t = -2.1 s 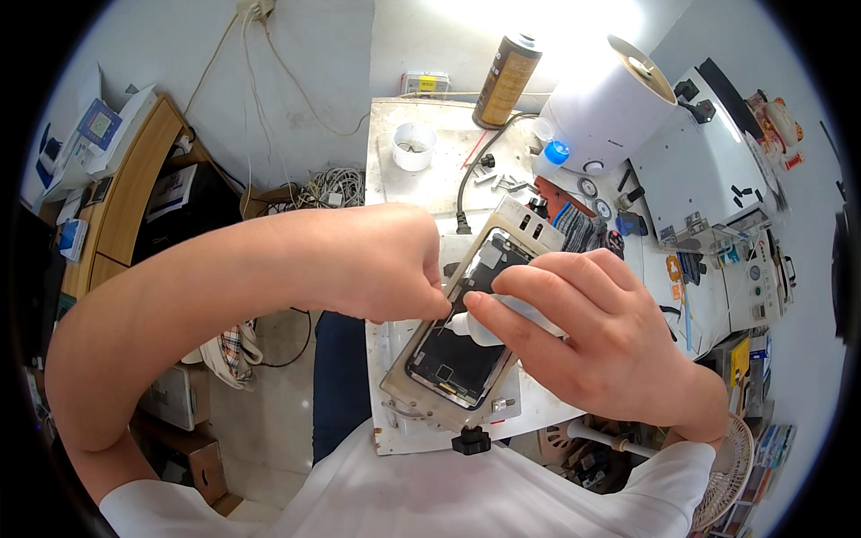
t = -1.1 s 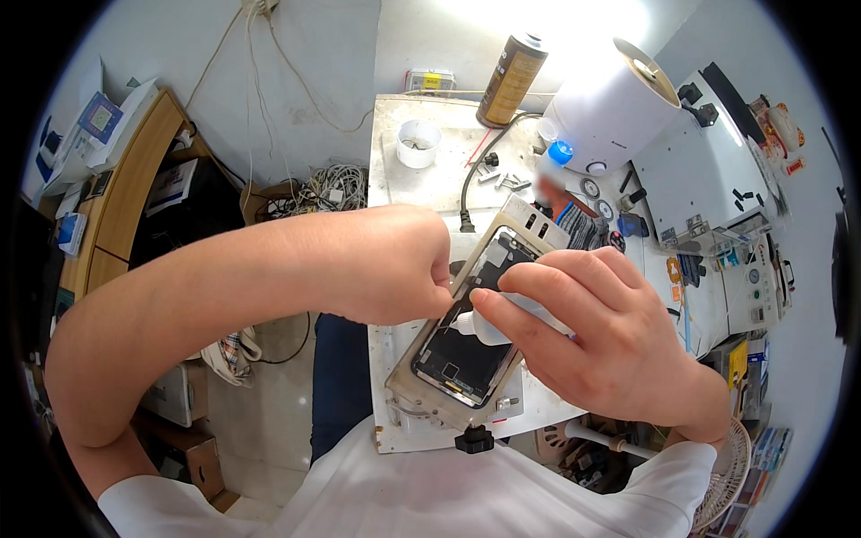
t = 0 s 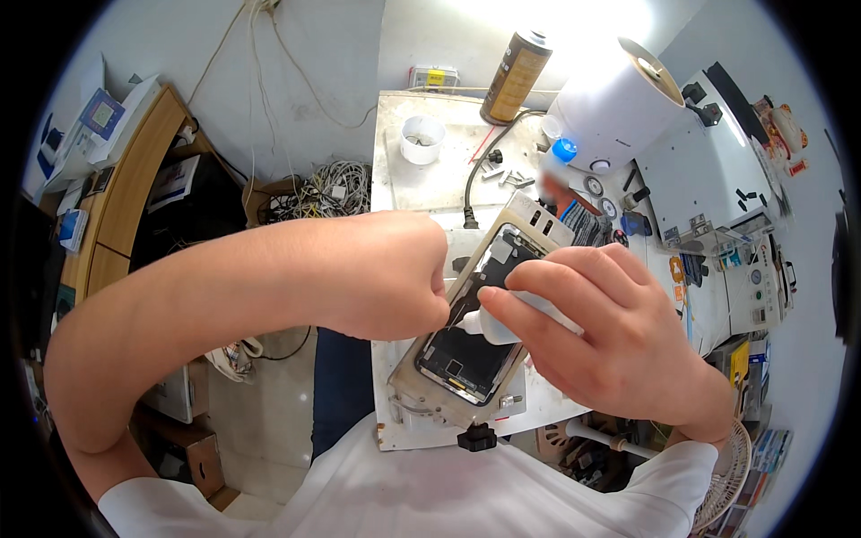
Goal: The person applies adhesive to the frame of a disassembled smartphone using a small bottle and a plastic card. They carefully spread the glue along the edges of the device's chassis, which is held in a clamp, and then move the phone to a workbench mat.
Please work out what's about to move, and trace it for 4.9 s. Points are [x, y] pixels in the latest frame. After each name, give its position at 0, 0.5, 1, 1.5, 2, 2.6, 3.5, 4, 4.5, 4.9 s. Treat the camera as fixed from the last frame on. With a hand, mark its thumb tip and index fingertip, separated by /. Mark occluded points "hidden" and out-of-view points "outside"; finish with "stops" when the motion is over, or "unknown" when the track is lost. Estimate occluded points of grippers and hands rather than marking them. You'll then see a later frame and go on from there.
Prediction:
small translucent squeeze bottle: [514, 319] [502, 330] [495, 338] [494, 340] [500, 339] [615, 355] [603, 365] [537, 379] [539, 381] [562, 377]
left hand: [421, 312]/[392, 320] [417, 319]/[390, 326] [413, 323]/[391, 329] [411, 332]/[386, 337] [402, 334]/[376, 341] [505, 141]/[512, 162] [468, 160]/[474, 167] [305, 221]/[306, 198] [315, 322]/[302, 305] [319, 328]/[305, 309]
right hand: [543, 326]/[503, 298] [534, 337]/[490, 315] [531, 345]/[483, 321] [528, 348]/[483, 323] [537, 342]/[488, 319] [608, 373]/[619, 329] [597, 380]/[613, 343] [559, 382]/[541, 364] [558, 389]/[536, 366] [578, 379]/[561, 361]

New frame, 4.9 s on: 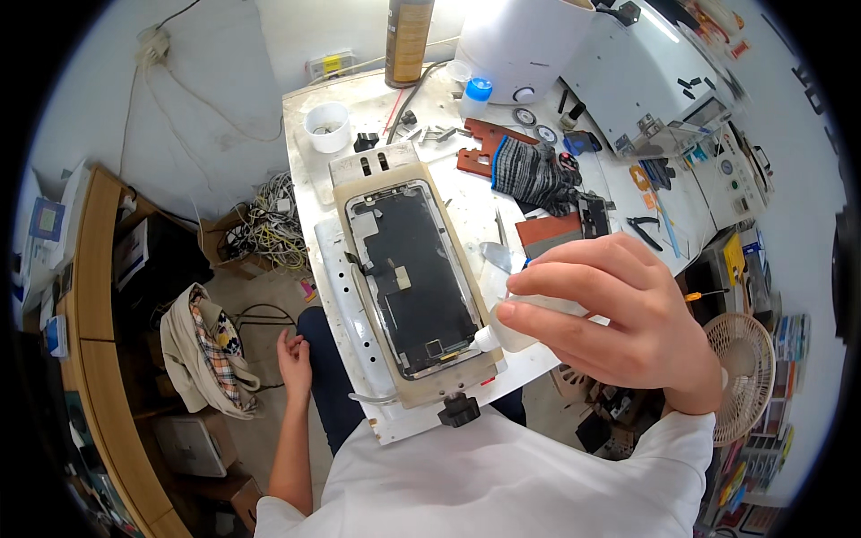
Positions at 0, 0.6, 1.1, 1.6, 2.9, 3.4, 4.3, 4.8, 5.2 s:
small translucent squeeze bottle: [521, 327] [545, 318] [531, 332] [509, 339] [511, 185] [496, 184] stops
curved pry card with black and blue label: [499, 257] [499, 257] [499, 257] [499, 257] [499, 257] [499, 257] [507, 443] [559, 385] [531, 235]
left hand: [303, 342]/[286, 328] [302, 342]/[285, 326] [303, 342]/[285, 326] [304, 342]/[285, 326] [302, 339]/[299, 342] [304, 344]/[301, 342] [459, 476]/[476, 469] [479, 474]/[495, 479] [322, 403]/[318, 403]
right hand: [545, 322]/[511, 311] [562, 323]/[529, 305] [551, 329]/[514, 311] [539, 336]/[496, 319] [501, 208]/[515, 172] [506, 244]/[517, 216] [529, 438]/[504, 438] [559, 454]/[511, 433] [508, 283]/[500, 261]

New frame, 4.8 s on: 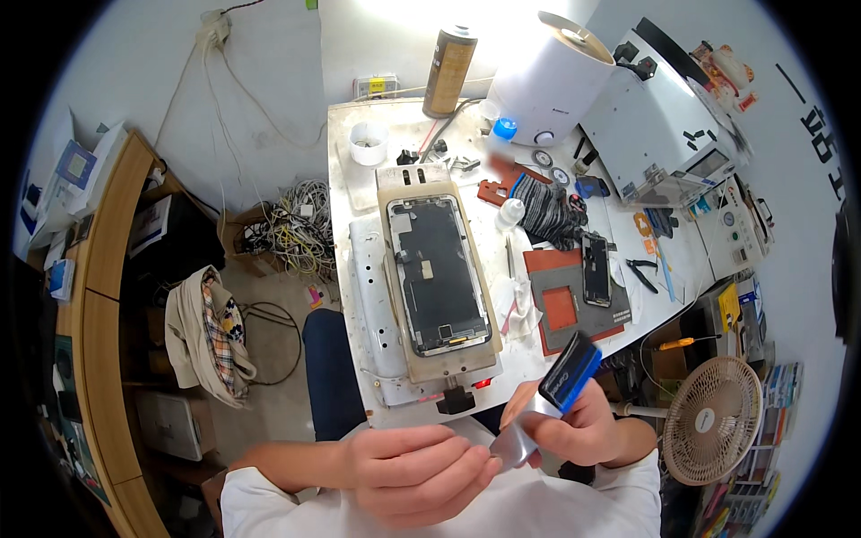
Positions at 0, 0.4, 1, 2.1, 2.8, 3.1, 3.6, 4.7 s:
curved pry card with black and blue label: [549, 399] [536, 262] [474, 282] [458, 288] [455, 292] [461, 293] [459, 293] [470, 294]
left hand: [470, 461]/[485, 465] [329, 383]/[329, 377] [319, 349]/[306, 329] [316, 347]/[295, 322] [316, 345]/[291, 316] [316, 346]/[291, 315] [317, 344]/[292, 314] [345, 197]/[339, 163]
right hand: [547, 441]/[503, 423] [514, 286]/[509, 269] [467, 306]/[456, 269] [459, 309]/[447, 239] [462, 305]/[462, 266] [464, 304]/[462, 269] [457, 307]/[449, 259] [456, 311]/[454, 270]

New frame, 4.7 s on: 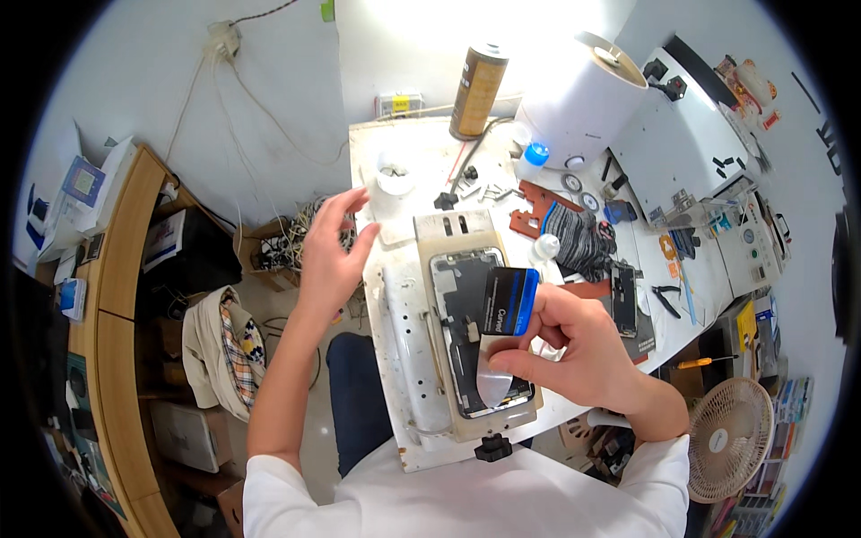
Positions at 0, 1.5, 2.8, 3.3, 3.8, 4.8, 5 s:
small translucent squeeze bottle: [543, 249] [558, 203] [380, 403] [402, 405] [437, 403] stops
curved pry card with black and blue label: [503, 331] [487, 333] [493, 326] [490, 327] [484, 329] stops
left hand: [375, 232]/[368, 195] [529, 216]/[556, 199] [376, 424]/[383, 381] [384, 425]/[399, 382] [401, 421]/[433, 392] stops

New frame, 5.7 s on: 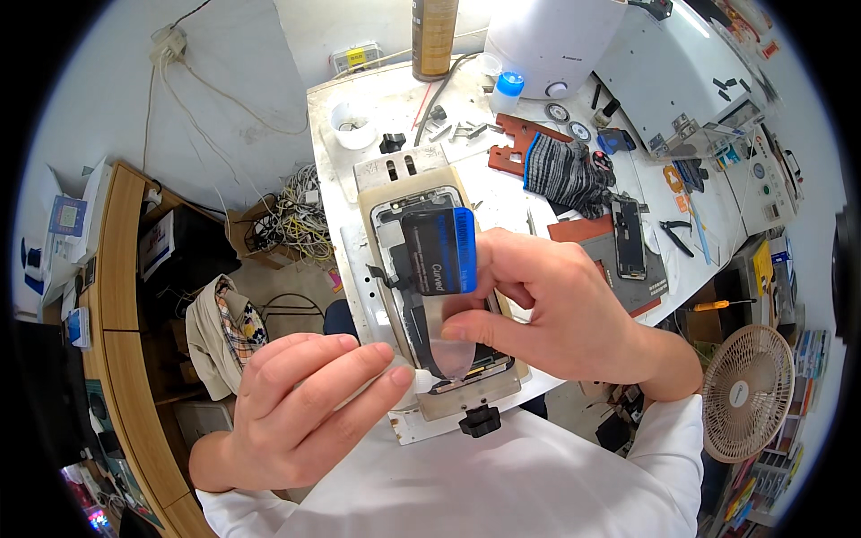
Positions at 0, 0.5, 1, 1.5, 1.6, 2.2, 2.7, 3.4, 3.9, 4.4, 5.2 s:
curved pry card with black and blue label: [447, 288] [444, 286] [439, 289] [446, 290] [450, 289] [450, 292] [454, 290] [459, 282] [466, 284] [458, 287] [448, 293]
right hand: [457, 328]/[453, 283] [456, 327]/[462, 285] [450, 328]/[435, 277] [453, 329]/[442, 282] [455, 330]/[444, 281] [458, 330]/[442, 278] [463, 327]/[448, 276] [465, 324]/[455, 275] [466, 328]/[465, 286] [462, 328]/[460, 288] [458, 329]/[449, 282]

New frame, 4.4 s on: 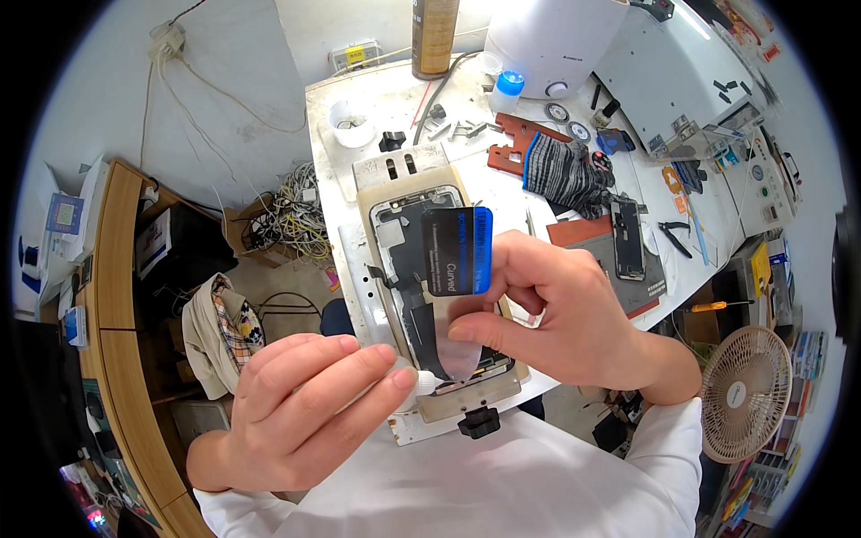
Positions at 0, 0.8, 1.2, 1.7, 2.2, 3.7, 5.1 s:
small translucent squeeze bottle: [398, 385] [399, 384] [400, 384] [399, 383] [399, 385] [376, 379] [372, 378]
right hand: [461, 329]/[459, 288] [457, 331]/[448, 283] [457, 329]/[443, 279] [464, 328]/[474, 286] [459, 331]/[466, 287] [454, 331]/[459, 291] [458, 331]/[477, 288]

